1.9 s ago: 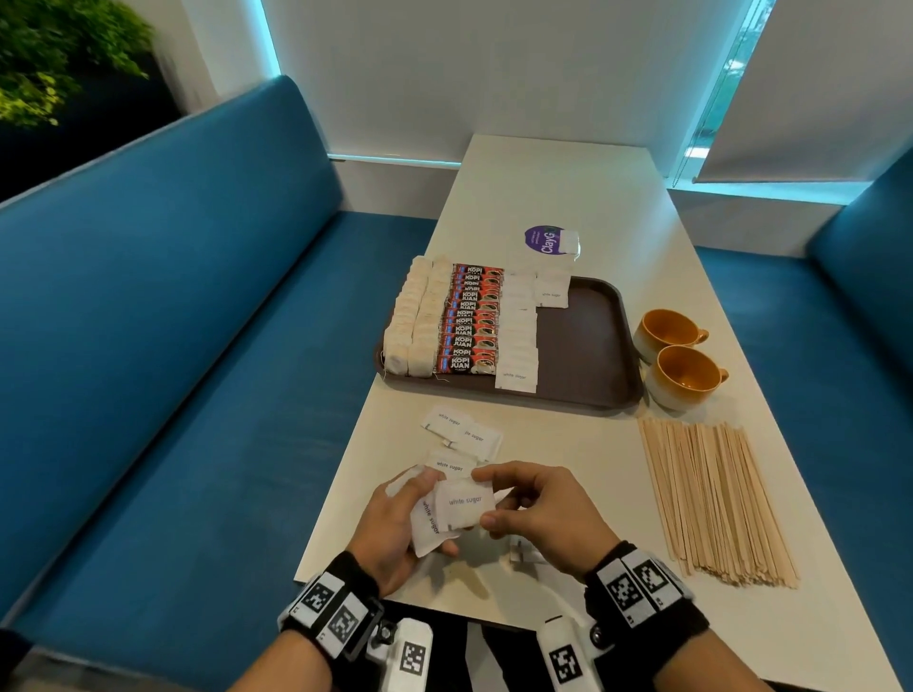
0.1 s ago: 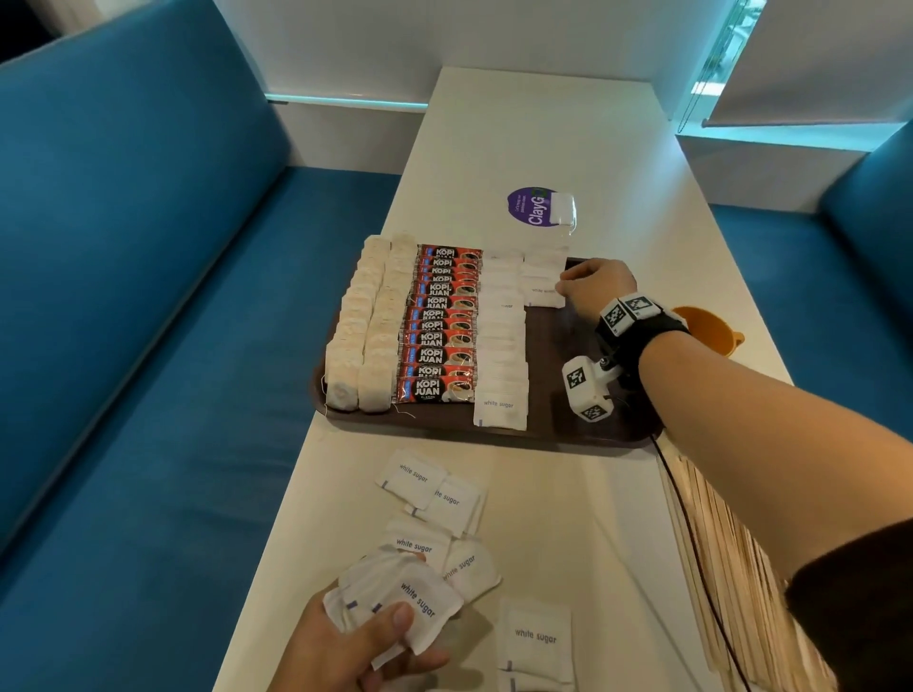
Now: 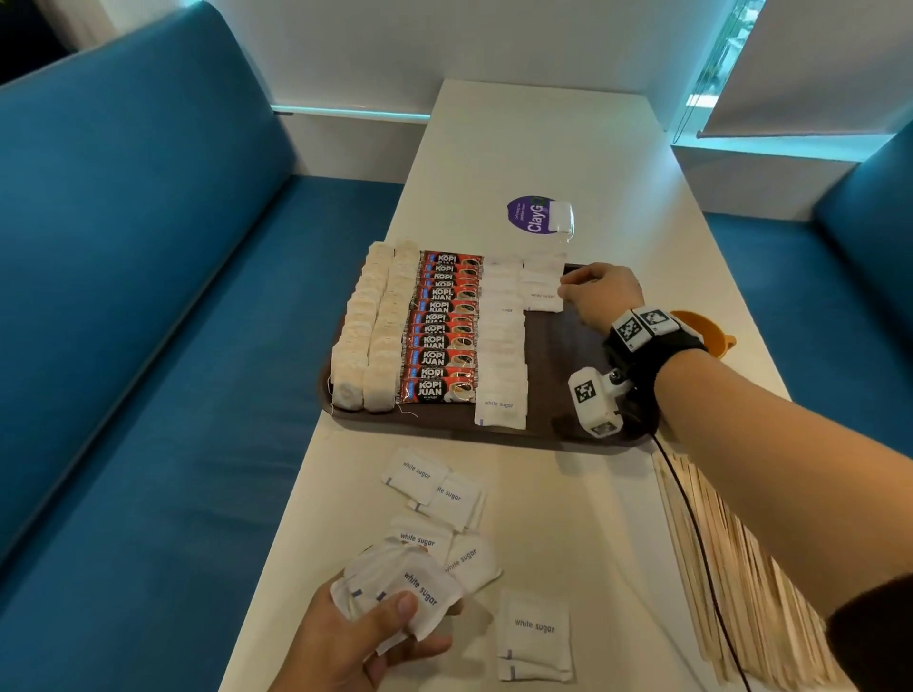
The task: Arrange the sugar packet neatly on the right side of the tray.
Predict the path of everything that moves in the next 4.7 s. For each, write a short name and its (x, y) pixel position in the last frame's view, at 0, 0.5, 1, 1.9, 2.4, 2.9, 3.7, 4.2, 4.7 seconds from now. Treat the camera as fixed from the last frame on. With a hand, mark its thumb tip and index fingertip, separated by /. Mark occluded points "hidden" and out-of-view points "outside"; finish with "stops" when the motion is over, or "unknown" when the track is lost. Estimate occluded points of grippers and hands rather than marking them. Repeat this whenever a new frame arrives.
bunch of white sugar packets: (388, 586) (398, 598) (382, 619) (377, 623) (371, 630) (367, 614) (386, 598) (386, 591) (386, 586)
white sugar packet: hidden hidden (447, 609) (438, 633) (447, 608) (447, 605) (566, 284) (542, 308) (544, 305)
left hand: (421, 620)/(436, 583) (414, 603)/(425, 563) (400, 582)/(428, 562) (410, 596)/(427, 592) (408, 594)/(420, 578) (423, 630)/(426, 583) (418, 607)/(436, 570) unknown
right hand: (561, 287)/(562, 284) (487, 540)/(486, 520) (469, 625)/(471, 614) (467, 655)/(458, 610) (482, 632)/(473, 594) (469, 632)/(467, 586) (582, 299)/(587, 282) (547, 313)/(548, 303) (567, 301)/(564, 289)

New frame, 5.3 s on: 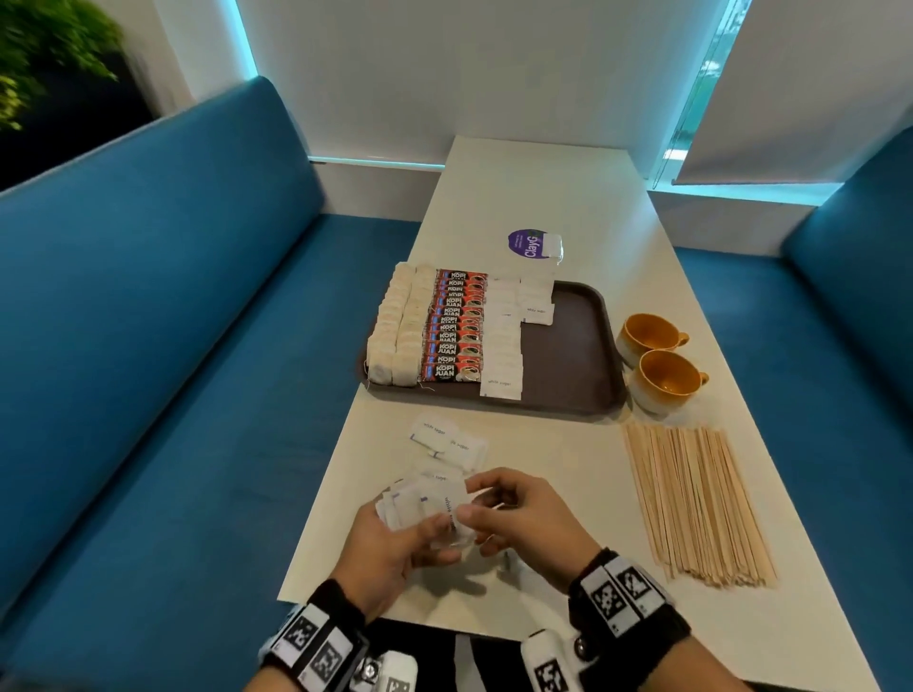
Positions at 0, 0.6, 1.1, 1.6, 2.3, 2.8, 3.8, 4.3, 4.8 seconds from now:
white sugar packet: (451, 505) (465, 511) (458, 518) (461, 510) (504, 415) (539, 308) (536, 317) stops
left hand: (449, 521)/(443, 486) (436, 507)/(443, 482) (447, 515)/(443, 497) (446, 509)/(443, 489) (424, 519)/(442, 479) (439, 508)/(441, 485) (442, 510)/(445, 481) (437, 499)/(440, 485) (440, 496)/(447, 473)
right hand: (459, 516)/(464, 496) (483, 512)/(475, 478) (474, 532)/(471, 513) (477, 528)/(473, 483) (521, 436)/(520, 411) (550, 317)/(551, 305) (506, 371)/(505, 363) (468, 505)/(470, 493) (449, 513)/(450, 510)

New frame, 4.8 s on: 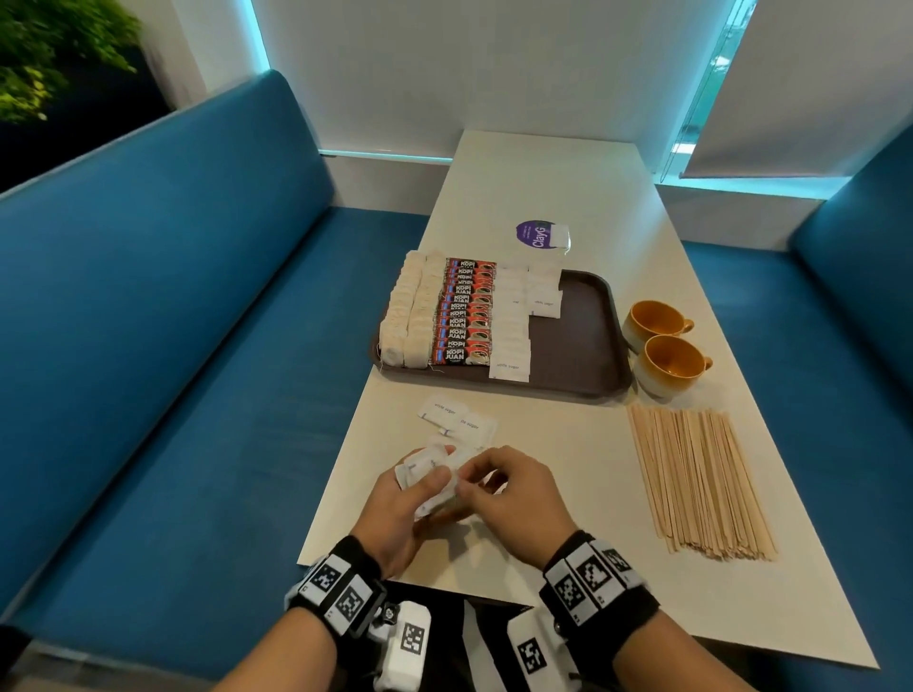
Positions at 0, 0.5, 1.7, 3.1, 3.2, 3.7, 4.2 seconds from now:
bunch of white sugar packets: (421, 475) (419, 475) (417, 469) (429, 473) (430, 474) (431, 494) (419, 485)
white sugar packet: (459, 465) (465, 469) (484, 433) (545, 309) stops
left hand: (453, 466)/(458, 448) (456, 481)/(460, 458) (455, 482)/(448, 462) (454, 478)/(457, 460) (459, 481)/(461, 461) (457, 471)/(459, 471) (456, 491)/(452, 480)
right hand: (461, 484)/(462, 480) (485, 484)/(475, 460) (503, 446)/(500, 422) (522, 352)/(521, 347) (496, 404)/(494, 397) (495, 475)/(490, 471) (497, 501)/(491, 484)

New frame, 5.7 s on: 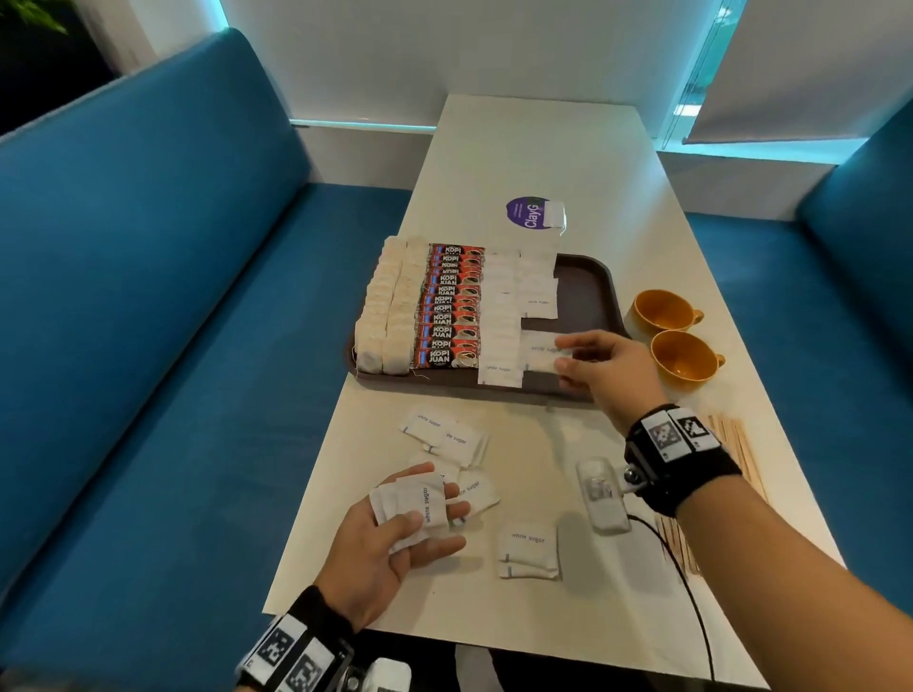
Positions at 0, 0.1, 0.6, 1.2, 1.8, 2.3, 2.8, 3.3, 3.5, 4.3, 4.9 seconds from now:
white sugar packet: (544, 352) (549, 324) (540, 312) (540, 316) (540, 316) (540, 316) (540, 316) (540, 316) (540, 316) hidden hidden
white sugar packet: hidden hidden (441, 481) (435, 494) (461, 514) (446, 518) (441, 518) (455, 509) (462, 507) (539, 310) (539, 319)
left hand: (426, 520)/(436, 478) (428, 515)/(436, 478) (439, 506)/(441, 489) (446, 522)/(436, 488) (439, 525)/(430, 500) (436, 506)/(446, 491) (429, 502)/(439, 484) (439, 521)/(440, 495) (439, 517)/(434, 495) (421, 500)/(435, 482) (426, 504)/(435, 476)
right hand: (557, 364)/(557, 347) (562, 336)/(562, 320) (547, 316)/(545, 306) (486, 366)/(492, 371) (478, 522)/(485, 509) (442, 523)/(448, 516) (459, 530)/(449, 495) (481, 518)/(472, 491) (486, 512)/(479, 488) (557, 321)/(560, 308) (556, 318)/(558, 310)

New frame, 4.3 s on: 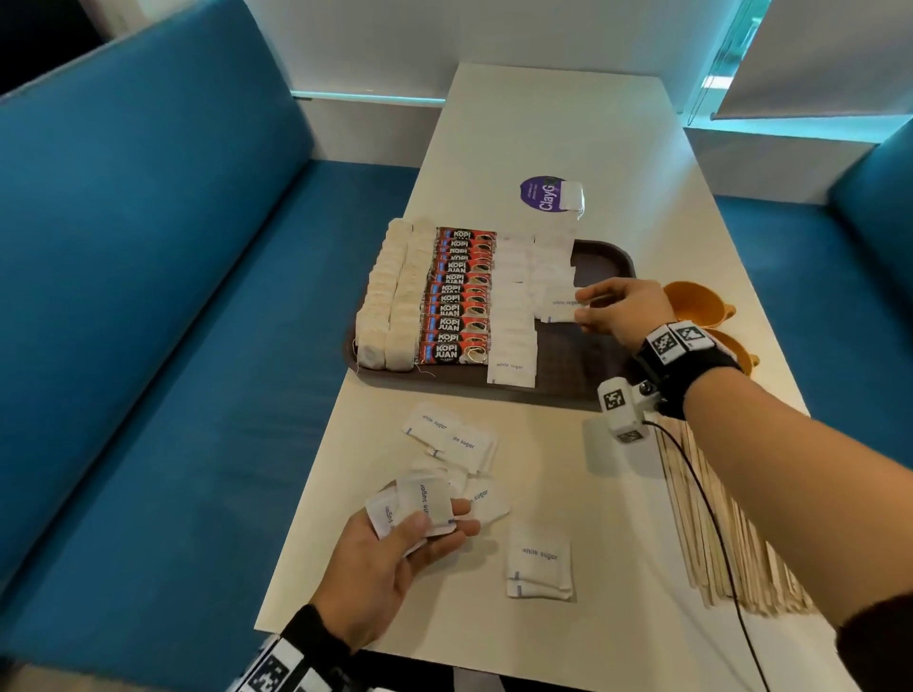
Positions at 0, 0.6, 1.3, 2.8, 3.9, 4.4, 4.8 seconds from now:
bunch of white sugar packets: (408, 508) (409, 509) (394, 522) (394, 520) (394, 529) hidden hidden
white sugar packet: (556, 304) (556, 314) (560, 334) (560, 334) hidden hidden hidden
white sugar packet: hidden hidden (449, 538) (472, 534) (561, 323) (559, 326) (562, 342)
white sugar packet: hidden hidden hidden hidden hidden (441, 516) (454, 536)
left hand: (424, 512)/(440, 490) (430, 518)/(440, 485) (445, 524)/(448, 509) (455, 543)/(439, 512) (402, 556)/(414, 501) (445, 524)/(433, 488) (425, 510)/(422, 519)
right hand: (574, 315)/(578, 301) (574, 311)/(576, 303) (467, 510)/(470, 503) (488, 546)/(485, 504) (568, 328)/(570, 314) (563, 327)/(565, 325) (468, 516)/(471, 500)

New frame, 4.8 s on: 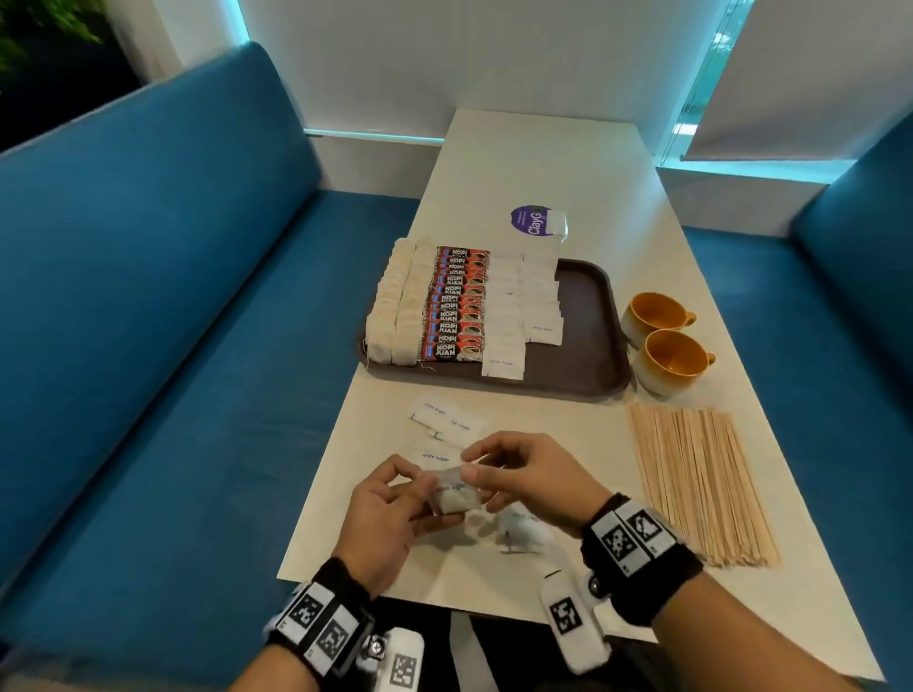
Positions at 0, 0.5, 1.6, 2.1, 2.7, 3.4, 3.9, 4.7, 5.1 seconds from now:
white sugar packet: (454, 489) (469, 484) (556, 341) (546, 335) stops
loose pile of white sugar packets: (444, 427) (444, 427) (465, 444) (457, 447) (453, 473) (450, 488) (450, 489) (440, 479) (420, 473)
small stack of white sugar packets: (524, 532) (524, 532) (524, 532) (524, 532) (524, 533) (525, 501) (550, 481) (507, 491) (483, 496)
white sugar packet: (477, 472) (477, 472) (477, 472) (477, 472) (486, 494) (499, 518) (483, 511) stops
left hand: (428, 473)/(426, 483) (455, 509)/(442, 487) (446, 495)/(481, 425) (449, 484)/(478, 419) (456, 497)/(473, 443) (454, 518)/(461, 461) (449, 507)/(440, 488) (440, 485)/(471, 477) (435, 468)/(441, 458)
right hand: (465, 474)/(468, 465) (491, 488)/(490, 487) (566, 344)/(563, 328) (551, 340)/(550, 331) (507, 530)/(501, 493) (520, 511)/(517, 494) (558, 479)/(553, 494) (444, 495)/(440, 462) (488, 491)/(460, 449)

